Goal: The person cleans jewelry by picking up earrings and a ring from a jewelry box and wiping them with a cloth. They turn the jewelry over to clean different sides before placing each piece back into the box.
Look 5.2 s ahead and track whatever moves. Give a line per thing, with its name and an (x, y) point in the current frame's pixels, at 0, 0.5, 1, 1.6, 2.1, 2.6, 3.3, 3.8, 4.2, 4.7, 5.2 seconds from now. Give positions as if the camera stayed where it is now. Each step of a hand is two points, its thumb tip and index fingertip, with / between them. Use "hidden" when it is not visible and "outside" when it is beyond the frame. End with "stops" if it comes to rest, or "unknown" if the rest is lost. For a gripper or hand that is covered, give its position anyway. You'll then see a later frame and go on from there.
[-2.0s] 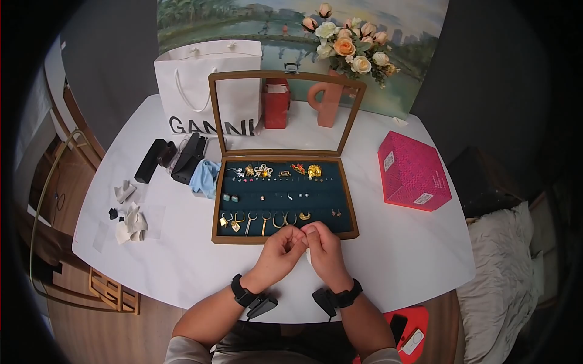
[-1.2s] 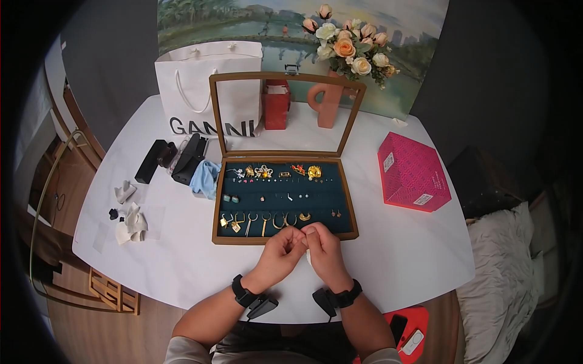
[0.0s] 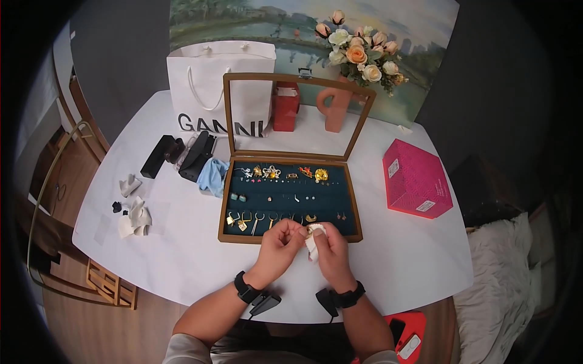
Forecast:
white polishing cloth: (312, 244) (324, 233) (318, 250) (311, 247) (317, 239) (313, 235) (314, 242) (312, 245) (306, 244) stops
left hand: (305, 230)/(305, 233) (303, 232)/(304, 236) (314, 242)/(315, 242) (304, 234)/(307, 235) (301, 230)/(304, 232) (305, 232)/(305, 232) (309, 248)/(313, 246) (308, 244)/(313, 241) (303, 238)/(307, 235) (309, 242)/(310, 237) (308, 242)/(307, 237)
right hand: (315, 232)/(310, 230) (330, 223)/(328, 223) (327, 223)/(324, 230) (327, 223)/(319, 226) (331, 222)/(325, 225) (324, 230)/(314, 234) (326, 226)/(323, 237) (324, 228)/(322, 238) (322, 229)/(318, 241) (323, 229)/(318, 241) (319, 230)/(313, 243)

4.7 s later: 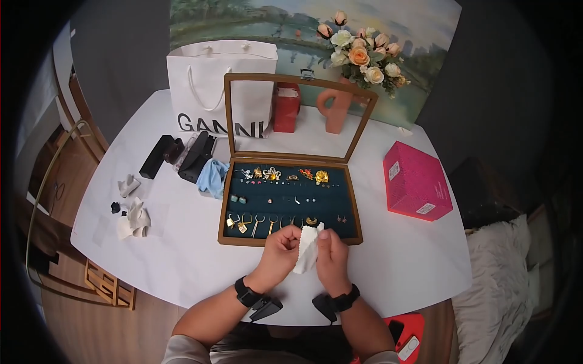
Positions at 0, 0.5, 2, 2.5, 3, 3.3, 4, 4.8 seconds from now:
white polishing cloth: (307, 248) (305, 248) (314, 246) (311, 248) (373, 230) (375, 226) (381, 233) (379, 231)
gold crescent earring: hidden hidden hidden hidden (314, 247) (283, 241) hidden hidden
left hand: (310, 245)/(311, 241) (309, 245)/(308, 240) (310, 250)/(315, 236) (306, 246)/(314, 233) (313, 241)/(312, 236) (284, 241)/(284, 237) (327, 204)/(322, 202) (339, 222)/(344, 222)
right hand: (324, 232)/(319, 244) (320, 233)/(314, 246) (327, 227)/(319, 238) (323, 228)/(319, 242) (393, 220)/(379, 229) (393, 217)/(382, 227) (396, 224)/(386, 232) (394, 223)/(383, 231)

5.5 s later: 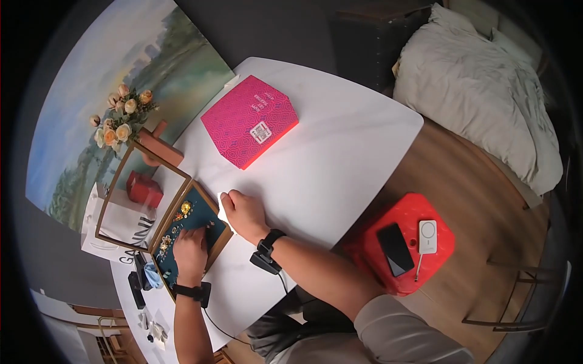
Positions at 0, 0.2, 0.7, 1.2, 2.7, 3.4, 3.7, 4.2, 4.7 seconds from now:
white polishing cloth: (222, 210) (222, 210) (221, 215) (226, 219) (226, 225) (227, 226) (224, 229) (230, 234) (253, 261)
left hand: (200, 237)/(203, 229) (202, 234)/(203, 230) (204, 238)/(203, 233) (208, 295)/(205, 291) outside (174, 311)/(168, 304) (170, 306)/(164, 303) (171, 307)/(167, 303) (181, 327)/(176, 324)
right hand: (223, 194)/(230, 204) (223, 195)/(230, 205) (221, 198)/(230, 207) (222, 201)/(230, 210) (218, 207)/(226, 217) (227, 216)/(232, 220) (224, 218)/(229, 220) (228, 225)/(232, 227) (252, 253)/(257, 254)

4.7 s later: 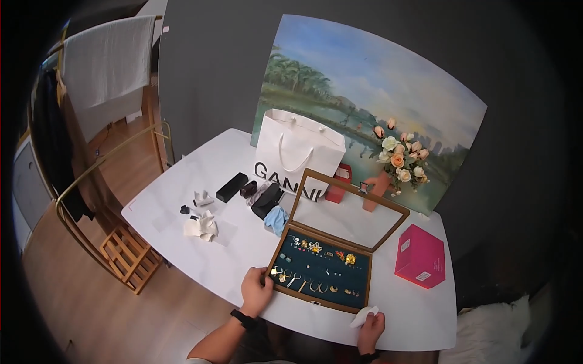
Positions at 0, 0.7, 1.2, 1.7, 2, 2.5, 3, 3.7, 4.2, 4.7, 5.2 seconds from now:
white polishing cloth: (363, 316) (361, 313) (360, 313) (362, 314) (367, 311) (368, 311) (366, 311) (364, 312) (365, 311) (375, 313) (323, 296)
silver ornate ring: (296, 241) (296, 241) (296, 241) hidden hidden hidden hidden hidden hidden (326, 289) (317, 290)
left hand: (268, 277)/(265, 270) (269, 275)/(268, 267) (271, 274)/(268, 266) (291, 239)/(290, 232) (291, 239)/(290, 234) (291, 245)/(289, 239) (293, 242)/(289, 235) (288, 233)/(284, 230) (308, 206)/(312, 206) (317, 290)/(319, 288) (314, 301)/(316, 302)
right hand: (371, 313)/(369, 316) (370, 311)/(367, 313) (369, 311)/(367, 313) (369, 313)/(368, 314) (375, 308)/(371, 310) (376, 310)/(373, 313) (373, 310)/(371, 313) (372, 310)/(370, 314) (373, 310)/(371, 314) (381, 311)/(377, 313) (322, 300)/(325, 299)

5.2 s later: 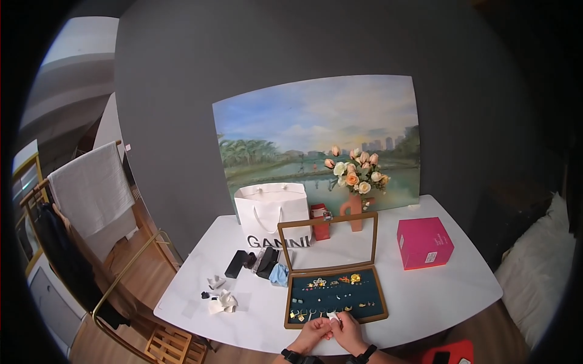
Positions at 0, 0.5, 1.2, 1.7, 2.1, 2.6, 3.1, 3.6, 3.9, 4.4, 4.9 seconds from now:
white polishing cloth: (333, 318) (346, 325) (342, 325) (342, 329) (342, 329) (338, 335) (342, 334) (355, 334) (370, 329) stops
silver ornate ring: (331, 316) (340, 322) (339, 318) (336, 320) (336, 323) (328, 314) (320, 304) (311, 293) (305, 275) (307, 276) hidden
left hand: (331, 325)/(334, 325) (337, 327)/(339, 330) (337, 324)/(340, 325) (335, 326)/(337, 328) (336, 328)/(338, 329) (334, 327)/(335, 328) (337, 332)/(339, 332) (304, 296)/(304, 299) (299, 278)/(298, 279) (305, 278)/(301, 275) (314, 285)/(309, 284)
right hand: (333, 321)/(336, 320) (348, 321)/(352, 319) (343, 325)/(345, 327) (345, 322)/(344, 327) (343, 323)/(343, 330) (339, 327)/(340, 331) (343, 325)/(346, 330) (354, 328)/(357, 332) (370, 323)/(374, 330) stops

